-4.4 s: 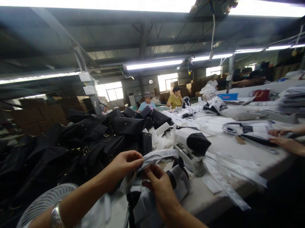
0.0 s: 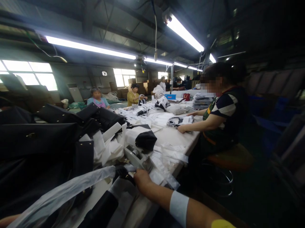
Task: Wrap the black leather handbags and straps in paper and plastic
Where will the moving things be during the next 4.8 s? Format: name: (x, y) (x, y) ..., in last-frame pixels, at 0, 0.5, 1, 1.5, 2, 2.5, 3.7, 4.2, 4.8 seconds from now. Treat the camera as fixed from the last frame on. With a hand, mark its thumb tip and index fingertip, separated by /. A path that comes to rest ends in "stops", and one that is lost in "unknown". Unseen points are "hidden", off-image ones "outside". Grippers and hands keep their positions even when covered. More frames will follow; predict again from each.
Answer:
small white paper strip: hidden hidden (141, 190) (141, 199) (141, 179) (142, 186) outside outside outside
right hand: (130, 178)/(132, 177) (144, 174)/(143, 175) (145, 197)/(144, 192) (154, 199)/(145, 198) (145, 181)/(143, 182) (148, 187)/(149, 191) outside outside outside

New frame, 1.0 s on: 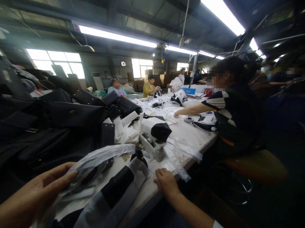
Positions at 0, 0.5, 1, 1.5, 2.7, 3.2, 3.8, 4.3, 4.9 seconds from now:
coiled black strap in clear plastic: (86, 181) (83, 184) (79, 184) (83, 183) (75, 192) (78, 194) (75, 193) (74, 194) (70, 198)
black handbag wrapped in white paper: (117, 193) (105, 203) (102, 204) (104, 204) (94, 221) (94, 225) (93, 221) (93, 219) outside
small white paper strip: (153, 173) (153, 180) (155, 164) (154, 170) (89, 183) (91, 184) (70, 184) (68, 171) (65, 172)
left hand: (78, 169)/(82, 163) (78, 170)/(88, 165) (76, 171)/(88, 166) (76, 173)/(87, 167) (72, 181)/(88, 172) (74, 180)/(89, 170) (73, 184)/(82, 176) (69, 182)/(75, 159) (72, 184)/(84, 172)
right hand: (156, 180)/(156, 175) (164, 183)/(157, 180) (159, 166)/(156, 166) (160, 172)/(160, 176) (80, 185)/(81, 189) (89, 189)/(87, 199) (77, 204)/(71, 205) (77, 191)/(77, 184) (77, 183)/(77, 186)

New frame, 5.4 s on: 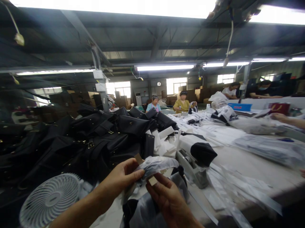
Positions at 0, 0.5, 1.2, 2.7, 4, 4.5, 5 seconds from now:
coiled black strap in clear plastic: (145, 176) (148, 168) (151, 173) (153, 172) hidden (146, 172) (145, 173)
black handbag wrapped in white paper: (152, 204) (154, 201) (155, 203) (158, 200) hidden (164, 185) (162, 185)
small white paper strip: (149, 176) (147, 174) (147, 171) (148, 171) hidden (144, 166) (145, 167)
piece of clear tape: hidden hidden hidden hidden (193, 162) (199, 166) (192, 174)
left hand: (147, 169)/(148, 165) (151, 175)/(148, 168) (148, 172)/(148, 166) (145, 191)/(151, 173) unknown
right hand: (154, 180)/(151, 171) (149, 177)/(146, 166) (150, 176)/(149, 173) (152, 177)/(149, 170) (195, 162)/(197, 167) (201, 164)/(201, 167) (193, 173)/(192, 177)

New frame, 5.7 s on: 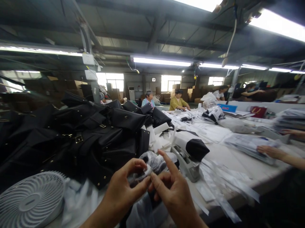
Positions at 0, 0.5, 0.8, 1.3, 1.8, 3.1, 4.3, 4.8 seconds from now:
coiled black strap in clear plastic: (150, 166) (151, 171) (151, 174) (152, 173) (150, 173) (147, 175) (149, 167) (149, 167)
black handbag wrapped in white paper: (148, 199) (150, 201) (152, 199) (158, 192) (160, 192) (154, 204) (143, 186) (149, 180)
small white paper strip: (148, 171) (148, 170) (149, 172) (149, 174) (148, 172) (138, 168) hidden hidden
left hand: (150, 176)/(146, 170) (150, 173)/(145, 166) (149, 171)/(145, 167) (150, 171)/(146, 170) (149, 169)/(145, 169) (124, 159)/(131, 161) (76, 225)/(80, 219) outside
right hand: (151, 172)/(160, 151) (153, 172)/(161, 152) (157, 179)/(159, 154) (154, 178)/(159, 151) (155, 172)/(153, 149) (147, 161)/(144, 162) (151, 158)/(143, 150) unknown

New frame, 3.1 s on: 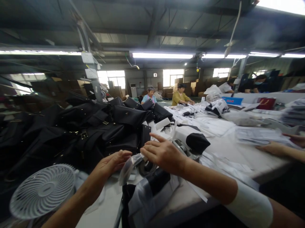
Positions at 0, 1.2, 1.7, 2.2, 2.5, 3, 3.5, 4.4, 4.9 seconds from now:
coiled black strap in clear plastic: (146, 166) (149, 159) stops
black handbag wrapped in white paper: (152, 190) (144, 176) (149, 171) stops
thin white tag string: hidden hidden hidden (57, 212) (62, 198) (120, 173) (139, 175) (136, 165) (135, 165)
left hand: (124, 151)/(131, 154) (87, 209)/(90, 204) (67, 212)/(62, 213) (58, 212)/(58, 213) (63, 194)/(64, 193) (117, 162)/(118, 164) (125, 160)/(126, 164) (138, 164)/(139, 166) (131, 157)/(132, 162)
right hand: (145, 152)/(143, 154) (150, 151)/(143, 144) unknown

